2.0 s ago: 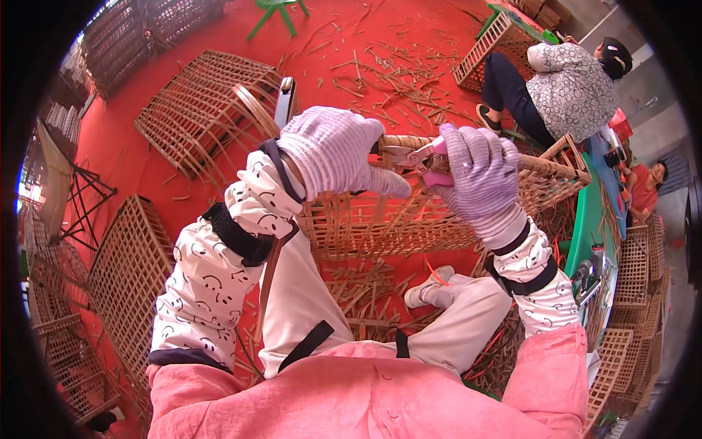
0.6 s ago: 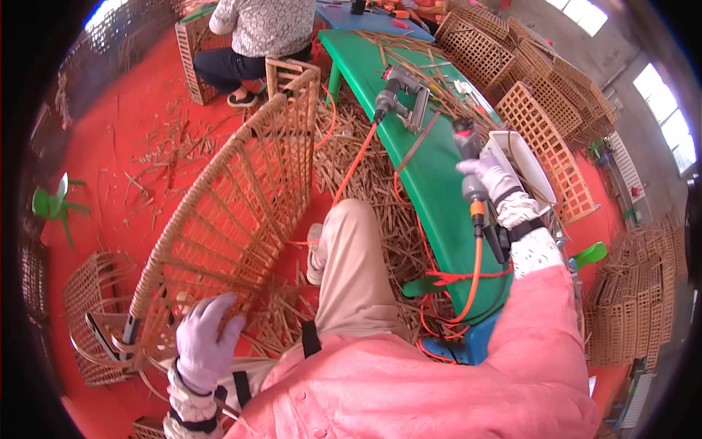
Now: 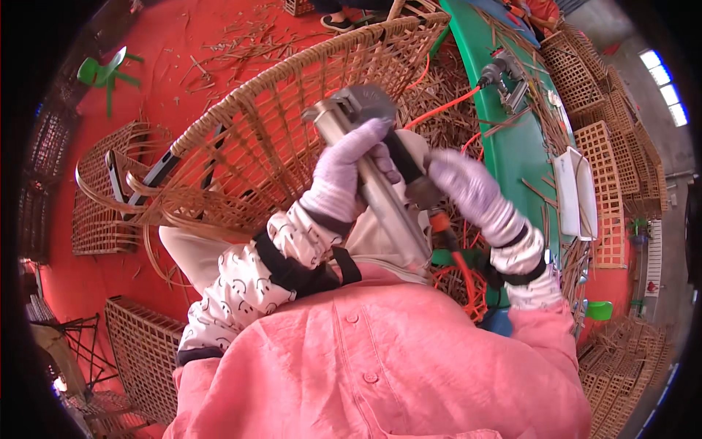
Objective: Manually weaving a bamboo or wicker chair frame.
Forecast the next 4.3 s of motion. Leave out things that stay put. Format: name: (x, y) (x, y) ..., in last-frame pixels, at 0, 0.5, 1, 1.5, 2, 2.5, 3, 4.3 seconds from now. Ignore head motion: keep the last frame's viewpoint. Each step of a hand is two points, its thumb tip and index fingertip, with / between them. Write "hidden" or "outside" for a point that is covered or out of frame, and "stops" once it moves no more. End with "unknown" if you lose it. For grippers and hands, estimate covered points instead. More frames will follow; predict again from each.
gray pneumatic nail gun: (378, 159) (381, 189) (388, 194) (387, 211) (393, 216) (393, 215) (403, 214) (377, 192)
white plastic tray of nails: (576, 195) (576, 195) (576, 195) (576, 195) (569, 212) (560, 215) stops
dark strip of nails: hidden hidden hidden hidden hidden hidden (549, 196) (395, 171)
left hand: (374, 123)/(378, 140) (412, 174)/(406, 178) (335, 128)/(388, 151) (322, 137)/(369, 161) (352, 134)/(378, 160) (357, 133)/(380, 155) (367, 136)/(389, 156) (335, 141)/(384, 146)
right hand: (433, 168)/(424, 172) (405, 271)/(395, 270) (418, 290)/(404, 264) (525, 216)/(538, 200) (556, 226)/(546, 237) (549, 203)/(547, 194) (555, 205)/(550, 192) (384, 171)/(385, 162)

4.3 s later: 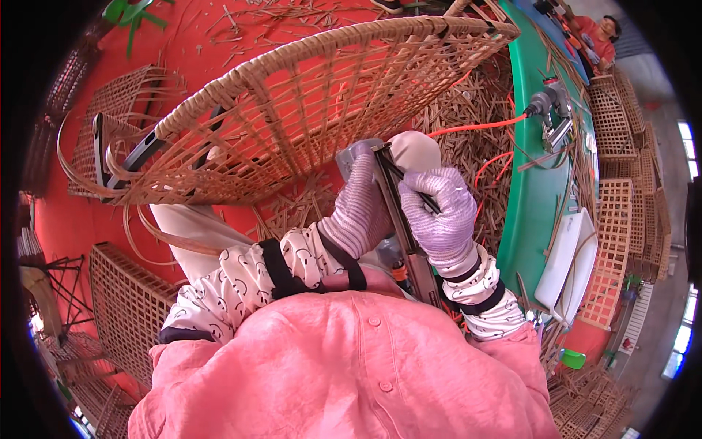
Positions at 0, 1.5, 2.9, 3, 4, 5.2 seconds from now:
gray pneumatic nail gun: (393, 209) (404, 219) (394, 207) (397, 205) (418, 206) (563, 178)
dark strip of nails: (419, 193) (394, 156) hidden hidden hidden hidden
left hand: (359, 140)/(413, 156) (396, 190)/(408, 211) (444, 255)/(433, 272) (445, 260)/(435, 272) (398, 222)/(426, 197) unknown
right hand: (406, 188)/(411, 181) (391, 164)/(389, 151) (383, 126)/(385, 122) (385, 125)/(387, 120) (471, 211)/(419, 216) (566, 189)/(576, 184)

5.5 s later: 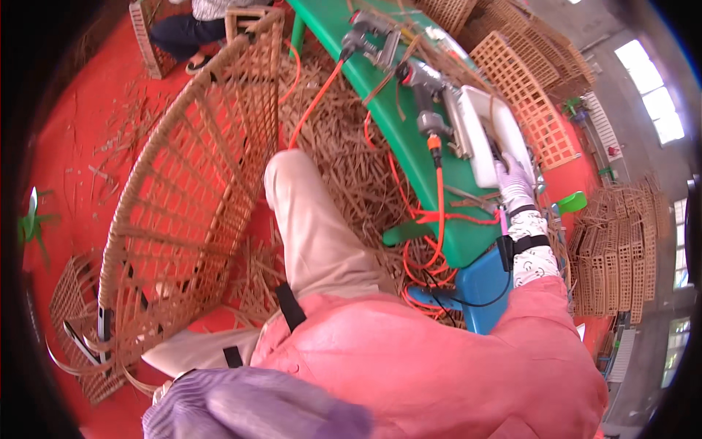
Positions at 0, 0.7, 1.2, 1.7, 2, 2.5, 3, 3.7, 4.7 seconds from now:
woven wicker chair frame: (192, 198) (192, 198) (191, 214) (212, 193) (191, 213) (199, 197) (215, 174) (191, 218) (193, 215)
long wicker binding strip: (174, 370) (174, 370) (174, 370) (160, 393) (119, 335) (208, 388) (175, 371) (50, 200) (120, 248)
right hand: (496, 161)/(504, 153) (465, 101)/(467, 83) (168, 168)/(137, 130) (168, 189)/(174, 151) (129, 282)/(108, 242) (112, 312)/(101, 302) (124, 342)/(116, 319) (80, 281)/(89, 287) (62, 219)/(74, 253)

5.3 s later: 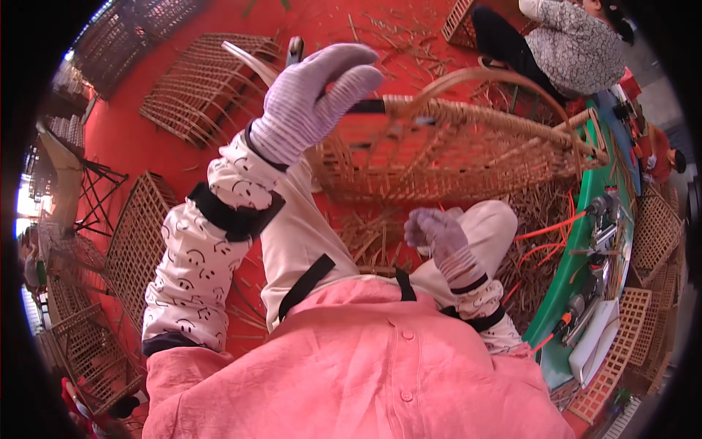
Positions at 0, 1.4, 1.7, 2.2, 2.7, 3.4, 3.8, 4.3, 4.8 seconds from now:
right hand: (422, 215)/(413, 216) (374, 174)/(323, 198) (330, 194)/(279, 221) (274, 273)/(256, 244) (395, 241)/(386, 237) (530, 231)/(534, 234) (569, 239)/(578, 241) (591, 211)/(598, 213) (549, 211)/(551, 204)

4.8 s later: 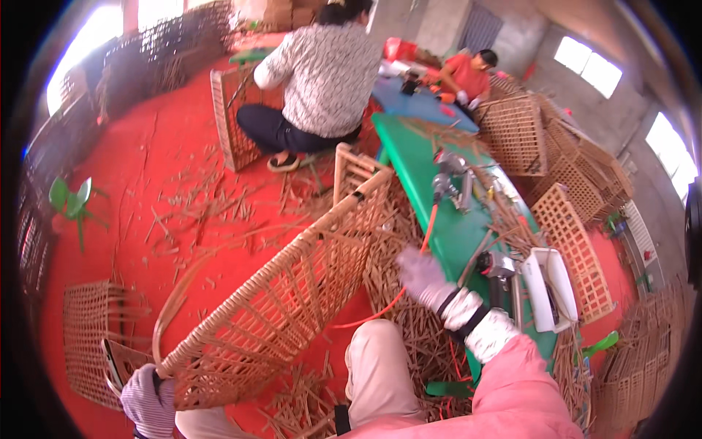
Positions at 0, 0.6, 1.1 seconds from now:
woven wicker chair frame: (280, 307) (279, 338) (274, 330)
left hand: (168, 379)/(152, 371) (166, 392)/(148, 392) (182, 382)/(166, 387)
right hand: (406, 272)/(403, 264) (337, 351)/(359, 304) (322, 264)/(343, 224)

